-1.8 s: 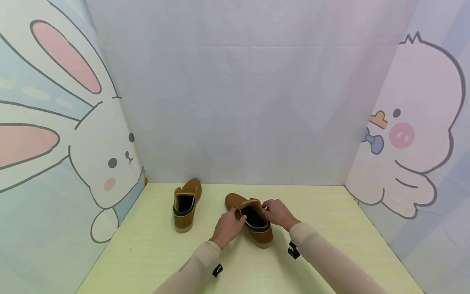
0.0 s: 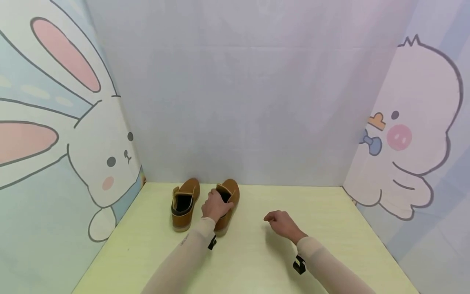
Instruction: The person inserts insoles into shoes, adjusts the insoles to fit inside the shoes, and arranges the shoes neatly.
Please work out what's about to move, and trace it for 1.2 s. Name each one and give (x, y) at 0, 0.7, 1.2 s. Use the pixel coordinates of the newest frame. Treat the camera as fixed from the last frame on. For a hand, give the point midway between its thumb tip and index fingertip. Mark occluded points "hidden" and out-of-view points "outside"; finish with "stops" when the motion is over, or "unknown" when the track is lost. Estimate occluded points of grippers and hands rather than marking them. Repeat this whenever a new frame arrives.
brown leather shoe: (226, 205) (213, 201) (213, 202)
left hand: (224, 201) (210, 197) (210, 198)

